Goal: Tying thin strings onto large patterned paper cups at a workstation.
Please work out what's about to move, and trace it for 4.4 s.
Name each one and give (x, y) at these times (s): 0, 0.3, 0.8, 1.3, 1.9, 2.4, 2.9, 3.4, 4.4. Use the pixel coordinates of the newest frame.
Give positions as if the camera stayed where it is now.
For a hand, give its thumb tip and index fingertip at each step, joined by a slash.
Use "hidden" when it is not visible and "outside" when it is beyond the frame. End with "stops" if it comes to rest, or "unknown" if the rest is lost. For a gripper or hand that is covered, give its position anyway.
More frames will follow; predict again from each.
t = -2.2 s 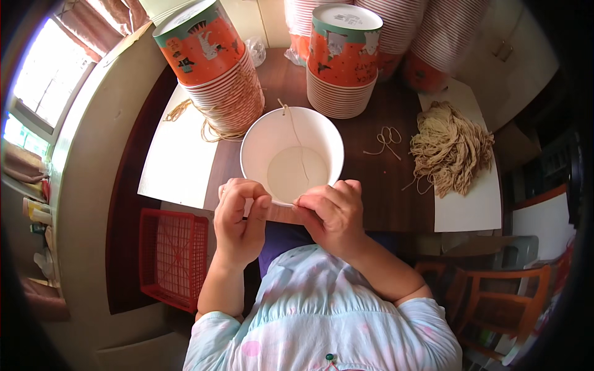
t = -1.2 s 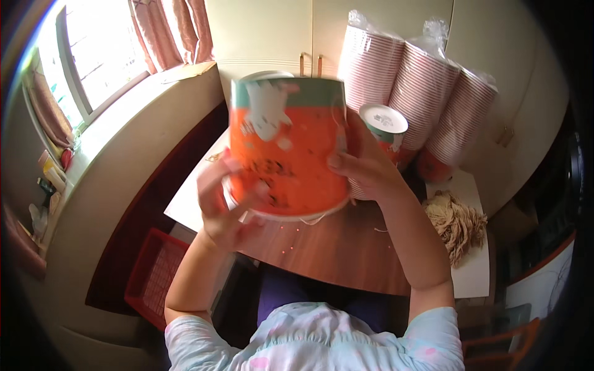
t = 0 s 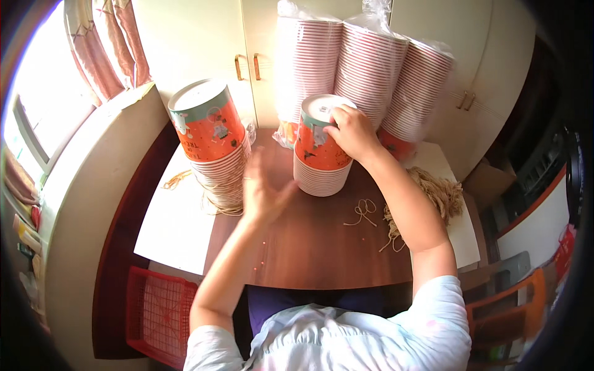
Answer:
orange and green patterned paper cup: (324, 133) (325, 125) (360, 148) (298, 224) (314, 237) (321, 239) stops
thin tan string: (363, 211) (363, 211) (363, 211) (361, 210) (363, 224) (354, 261) (344, 229) (402, 201) (424, 156)
left hand: (295, 183)/(258, 147) (331, 168)/(293, 143) (279, 171)/(276, 157) (291, 265)/(288, 260) (327, 286)/(325, 267) (337, 235)/(333, 236) (330, 228)/(329, 223) (296, 203)/(295, 199) (337, 184)/(340, 165)
right hand: (327, 130)/(333, 120) (320, 110)/(329, 103) (420, 145)/(407, 132) (357, 222)/(358, 216) (361, 218)/(362, 218) (346, 238)/(346, 232) (345, 227)/(345, 223) (404, 135)/(401, 136) (527, 80)/(516, 71)

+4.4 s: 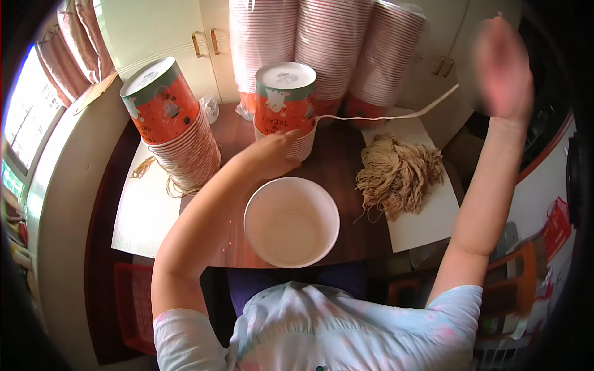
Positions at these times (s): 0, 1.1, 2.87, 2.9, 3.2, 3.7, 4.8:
orange and green patterned paper cup: (291, 223) (300, 228) (314, 231) (314, 230) (312, 228) (299, 200) (280, 193)
thin tan string: (390, 117) (327, 196) (325, 192) (325, 191) (285, 228) (283, 229) (260, 240)
left hand: (298, 154)/(300, 134) (249, 211)/(259, 209) (266, 233)/(264, 232) (266, 233)/(265, 232) (256, 228)/(259, 230) (245, 233)/(247, 233) (249, 227)/(252, 227)
right hand: (505, 32)/(491, 21) (272, 209)/(272, 212) (274, 230)/(275, 231) (274, 230)/(275, 230) (281, 259)/(281, 216) (321, 239)/(316, 231) (268, 256)/(260, 246)

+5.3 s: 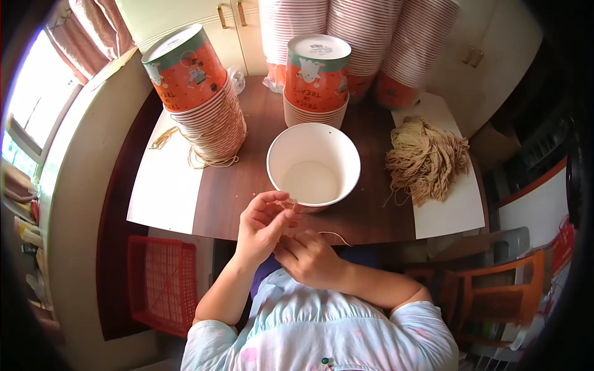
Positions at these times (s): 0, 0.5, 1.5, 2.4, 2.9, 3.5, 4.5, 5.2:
orange and green patterned paper cup: (313, 166) (312, 164) (310, 166) (277, 162) (270, 160) (270, 161) (263, 163) (253, 166)
thin tan string: (320, 233) (293, 234) (290, 215) (273, 211) (271, 209) stops
left hand: (286, 209)/(283, 194) (289, 222)/(283, 192) (290, 219)/(284, 192) (270, 210)/(255, 195) (267, 210)/(257, 204) (270, 217)/(268, 208) (260, 220)/(262, 215) (259, 216)/(261, 211)
right hand: (282, 257)/(277, 244) (299, 203)/(290, 195) (308, 215)/(310, 211) (281, 212)/(277, 204) (280, 201)/(272, 200) (280, 205)/(270, 203) (279, 203)/(275, 206) (281, 197)/(283, 197)

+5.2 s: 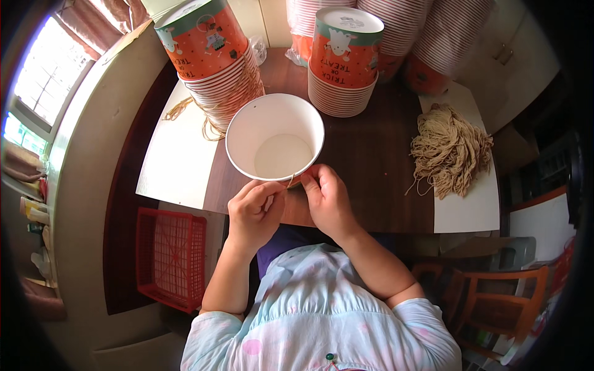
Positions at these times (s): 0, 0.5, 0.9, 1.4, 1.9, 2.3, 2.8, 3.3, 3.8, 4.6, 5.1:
orange and green patterned paper cup: (275, 138) (275, 137) (276, 145) (279, 151) (336, 158) (333, 161) (333, 161) (333, 161) (333, 161) (339, 163) (349, 143)
thin tan string: (290, 183) (287, 182) (288, 189) (300, 208) (312, 185) (347, 172) (325, 155) (319, 153) (311, 137) (345, 179) (384, 145)
left hand: (278, 193)/(280, 187) (278, 202)/(278, 195) (286, 205)/(285, 204) (292, 227)/(288, 226) (232, 179)/(230, 176) (331, 119)/(325, 131) (311, 152)/(306, 167) (314, 144)/(320, 161) (305, 136)/(303, 136) (288, 136)/(298, 135) (297, 153)/(298, 153)
right hand: (303, 174)/(304, 174) (290, 201)/(284, 186) (290, 207)/(293, 196) (302, 195)/(303, 191) (386, 188)/(382, 181) (323, 130)/(315, 133) (337, 164)/(328, 102) (324, 154)/(320, 141) (318, 137)/(321, 132) (312, 139)/(313, 144) (312, 144)/(315, 150)

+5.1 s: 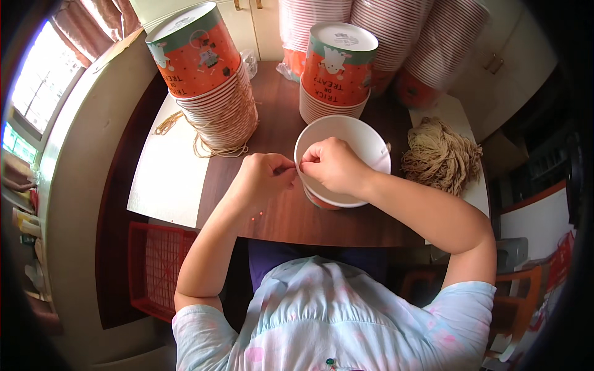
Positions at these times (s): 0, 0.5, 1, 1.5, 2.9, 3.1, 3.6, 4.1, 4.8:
orange and green patterned paper cup: (342, 161) (342, 160) (338, 163) (339, 172) (339, 178) (334, 170) (297, 159) (279, 159) (285, 159)
thin tan string: (376, 162) (328, 183) (364, 170) (363, 142) (335, 199) (330, 191) (302, 188) (287, 176) (292, 178)
left hand: (290, 172)/(291, 171) (284, 198)/(285, 200) (310, 193)/(312, 194) (311, 212)/(319, 213) (303, 228)/(306, 225) (304, 222)/(302, 220) (289, 217)/(287, 211) (286, 220)/(282, 214) (285, 222)/(285, 216)
right hand: (305, 163)/(307, 168) (326, 217)/(320, 168) (339, 225)/(342, 225) (312, 206)/(315, 196) (320, 242)/(323, 230) (320, 231)/(320, 217) (302, 221)/(296, 209) (299, 211)/(286, 206) (298, 212)/(283, 207)

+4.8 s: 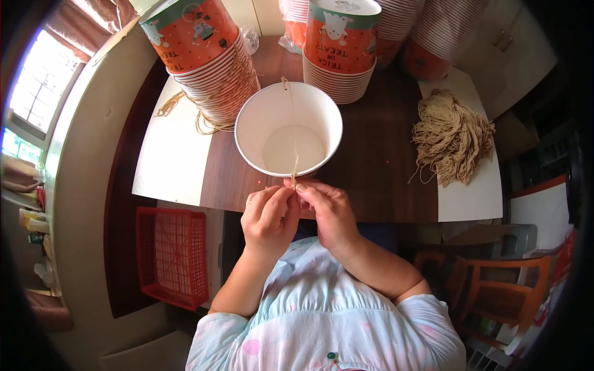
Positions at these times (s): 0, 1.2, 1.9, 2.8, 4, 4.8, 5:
orange and green patterned paper cup: (288, 129) (276, 134) (278, 134) (292, 133) outside (188, 23) (188, 23)
thin tan string: (296, 148) (284, 144) (283, 144) (275, 164) (163, 44) hidden hidden
left hand: (290, 196)/(289, 190) (282, 195)/(283, 193) (289, 197)/(290, 197) (256, 201)/(261, 210) (130, 38)/(77, 25) (280, 85)/(234, 52) (347, 83)/(304, 52)
right hand: (303, 185)/(287, 181) (300, 198)/(297, 185) (308, 189)/(307, 178) (299, 188)/(299, 183) outside (348, 31)/(353, 16) (340, 24)/(348, 17)

